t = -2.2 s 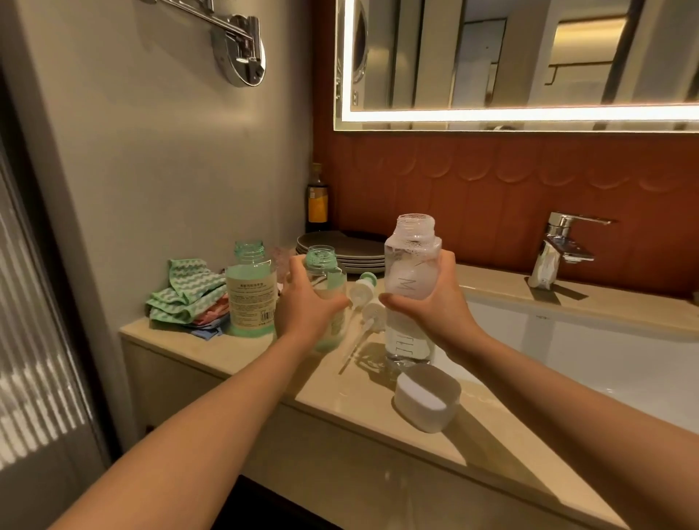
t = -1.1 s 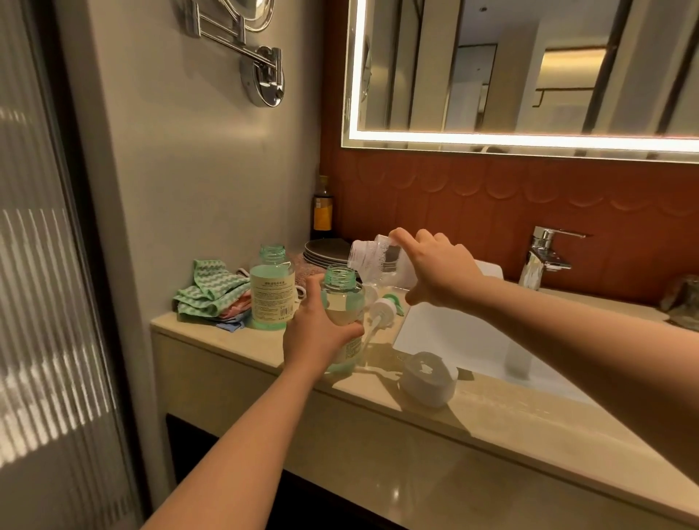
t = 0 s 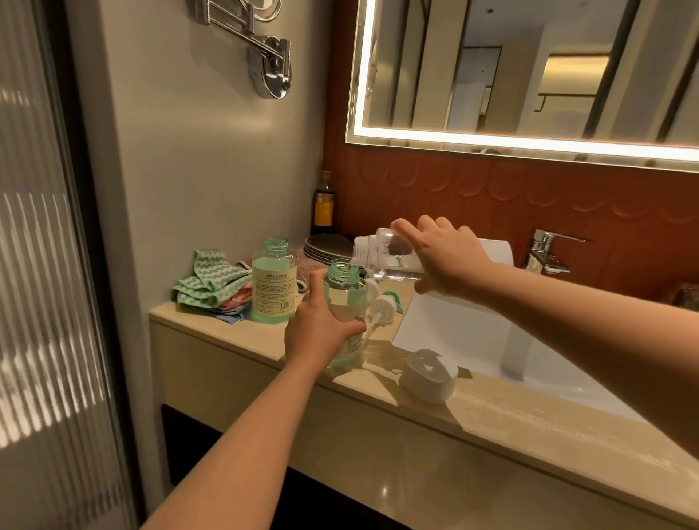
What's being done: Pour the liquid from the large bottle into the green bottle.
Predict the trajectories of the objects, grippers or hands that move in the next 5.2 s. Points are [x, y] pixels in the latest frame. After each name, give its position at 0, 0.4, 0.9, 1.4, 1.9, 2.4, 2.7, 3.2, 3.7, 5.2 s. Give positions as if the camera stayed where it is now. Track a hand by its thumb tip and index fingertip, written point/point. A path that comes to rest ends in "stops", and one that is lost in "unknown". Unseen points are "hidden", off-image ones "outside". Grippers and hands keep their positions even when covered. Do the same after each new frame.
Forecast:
large clear frosted bottle: [431, 259] [432, 258] [432, 257] [432, 256] [432, 256] [432, 255] [432, 254] [432, 250] [434, 242] [420, 207]
right hand: [407, 281]/[390, 218] [408, 279]/[390, 218] [408, 277]/[390, 217] [408, 277]/[390, 217] [408, 276]/[389, 217] [408, 275]/[389, 217] [408, 275]/[389, 215] [409, 272]/[387, 215] [413, 266]/[386, 210] [397, 232]/[361, 196]

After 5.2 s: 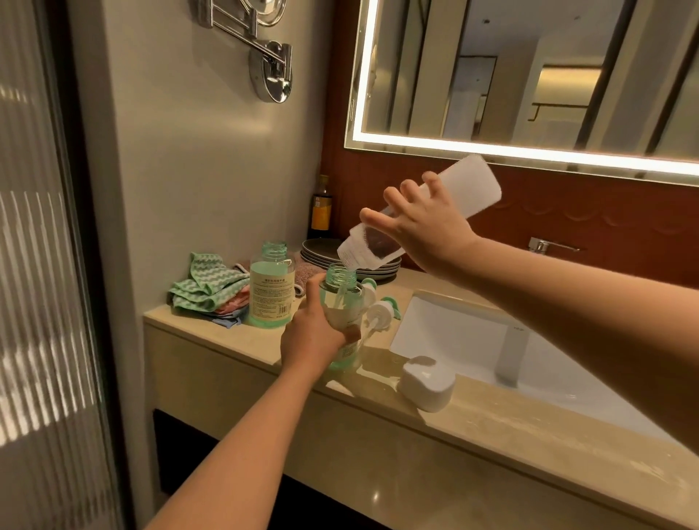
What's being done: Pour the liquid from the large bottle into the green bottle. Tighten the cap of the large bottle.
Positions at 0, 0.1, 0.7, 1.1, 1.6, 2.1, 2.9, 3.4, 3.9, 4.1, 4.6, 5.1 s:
large clear frosted bottle: [421, 214] [431, 234] [531, 342] [562, 362] stops
white bottle cap: [427, 382] [427, 382] [427, 382] [432, 380] [612, 233] [612, 280] [608, 276] stops
green labeled soap bottle: [341, 320] [337, 318] [331, 308] stops
left hand: [356, 327]/[321, 272] [354, 325]/[320, 272] [390, 331]/[365, 292] [456, 391]/[432, 340] [639, 242]/[601, 203] [641, 293]/[612, 237] [613, 381]/[565, 332] [598, 379]/[559, 332] stops
right hand: [397, 239]/[362, 202] [404, 250]/[379, 207] [496, 327]/[531, 292] [531, 353]/[567, 315] [540, 362]/[572, 311] [548, 371]/[577, 313] [579, 284]/[561, 247] [576, 292]/[549, 245] [582, 297]/[549, 249] [566, 285]/[561, 246] [570, 288]/[565, 252] [571, 284]/[570, 257]

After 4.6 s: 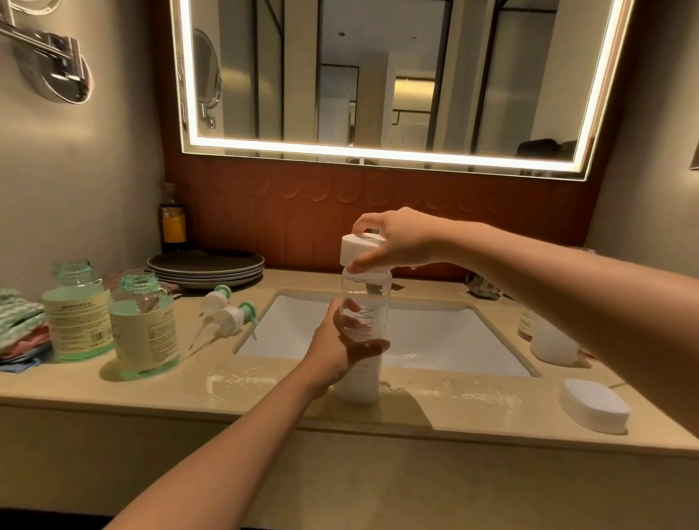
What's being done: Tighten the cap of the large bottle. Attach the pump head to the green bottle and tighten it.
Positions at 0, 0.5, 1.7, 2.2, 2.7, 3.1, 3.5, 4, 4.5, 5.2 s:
large clear frosted bottle: [363, 326] [361, 328] [359, 330] [356, 330] [344, 341] [316, 337] [217, 250] [188, 251] [196, 253] [196, 253]
white bottle cap: [366, 252] [367, 253] [366, 256] [366, 258] [365, 261] [350, 257] [287, 205] [238, 219] [228, 221] [228, 221]
green labeled soap bottle: [143, 326] [143, 326] [143, 326] [143, 326] [143, 326] [143, 326] [145, 322] [149, 321] [150, 319] [182, 333]
green and white pump head: [229, 320] [229, 320] [229, 320] [229, 320] [229, 320] [229, 320] [229, 320] [229, 320] [229, 320] [249, 223]
left hand: [389, 333]/[363, 302] [388, 335]/[361, 302] [389, 336]/[363, 304] [388, 334]/[358, 302] [372, 376]/[347, 315] [191, 333]/[148, 304] [174, 306]/[119, 283] [178, 312]/[127, 286] [180, 312]/[129, 285] [212, 332]/[162, 292]
right hand: [342, 263]/[349, 233] [340, 260]/[354, 237] [330, 242]/[389, 248] [331, 242]/[362, 235] [325, 250]/[357, 232] [327, 356]/[353, 319] [261, 287]/[290, 261] [225, 278]/[251, 262] [226, 271]/[262, 268] [230, 208]/[245, 213]

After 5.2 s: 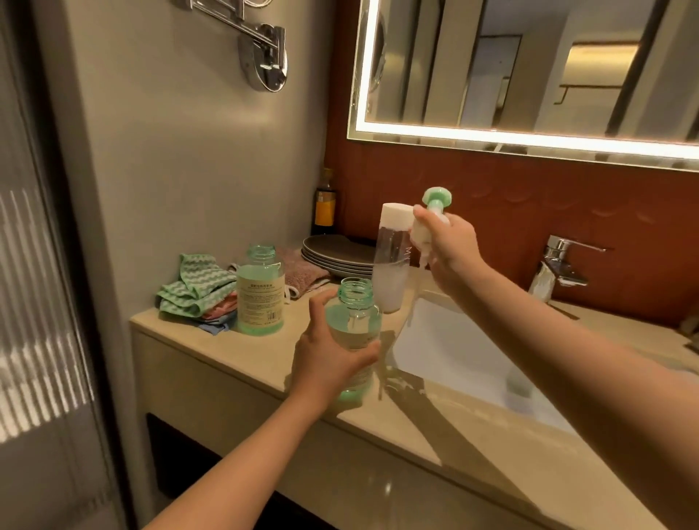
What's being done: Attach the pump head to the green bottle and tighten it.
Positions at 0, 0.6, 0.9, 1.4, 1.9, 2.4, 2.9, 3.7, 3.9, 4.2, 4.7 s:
green and white pump head: [429, 226] [371, 255] [362, 261] [362, 280] stops
left hand: [381, 344]/[343, 293] [372, 360]/[331, 308] [378, 359]/[327, 310] stops
right hand: [414, 207]/[423, 213] [340, 254]/[358, 238] [333, 261]/[345, 247] [322, 282]/[364, 263] [328, 284]/[359, 265] [346, 274]/[370, 269] [351, 273]/[376, 272] [321, 275]/[349, 255] [329, 274]/[351, 264] [331, 268]/[372, 251] [336, 275]/[370, 256]

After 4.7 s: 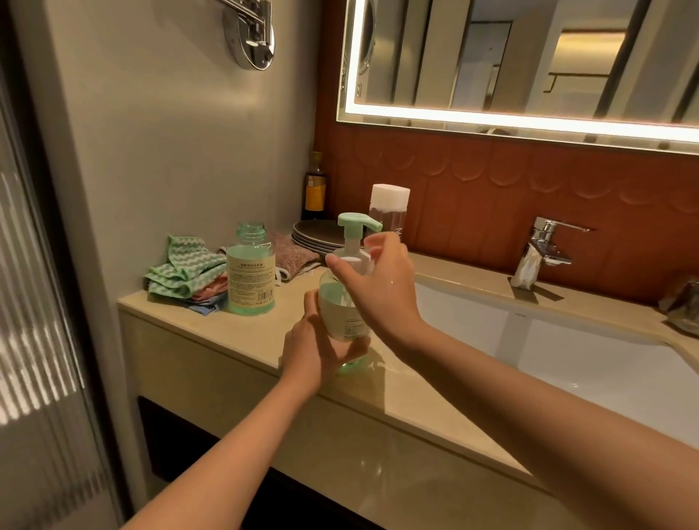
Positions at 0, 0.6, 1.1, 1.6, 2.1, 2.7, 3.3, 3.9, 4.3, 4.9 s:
green labeled soap bottle: [345, 316] [324, 300] [298, 272] stops
green labeled soap bottle: [251, 271] [251, 271] [248, 266] [250, 274] [306, 308] [345, 311] stops
green and white pump head: [351, 258] [327, 246] [300, 227] stops
green and white pump head: hidden hidden [347, 277] [345, 278] [377, 275] [399, 171] [352, 256] stops
left hand: [367, 335]/[323, 292] [320, 332]/[290, 293] [265, 269]/[219, 237] [275, 282]/[239, 237] [334, 323]/[295, 271] [371, 339]/[327, 276] [370, 337]/[322, 284] [370, 338]/[319, 280] stops
right hand: [326, 250]/[361, 232] [316, 277]/[339, 225] [351, 255]/[371, 246] [338, 278]/[344, 268] [358, 281]/[377, 265] [378, 170]/[413, 155] [334, 250]/[362, 249] [330, 244]/[361, 244] [323, 252]/[342, 241] [331, 259]/[352, 238]

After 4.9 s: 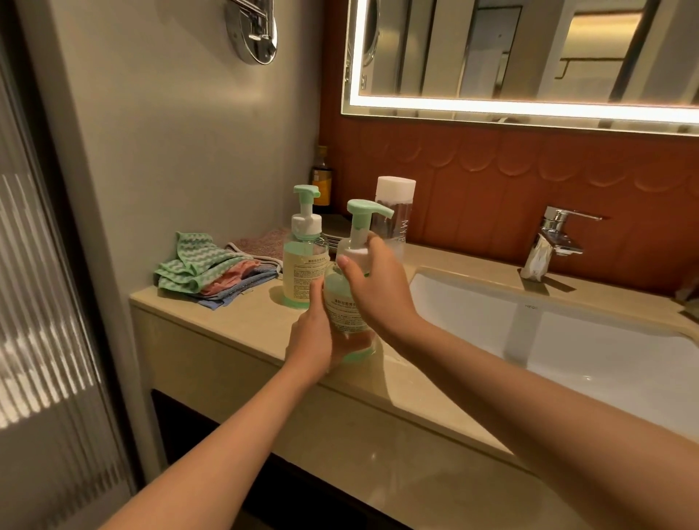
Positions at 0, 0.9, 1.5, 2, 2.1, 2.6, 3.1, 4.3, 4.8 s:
right hand: [336, 251]/[357, 231] [334, 241]/[340, 235] [343, 241]/[359, 240] [341, 240]/[351, 236] [346, 231]/[364, 233] [343, 241]/[371, 249] [356, 237]/[358, 251] [340, 235]/[368, 224] [344, 231]/[369, 226]

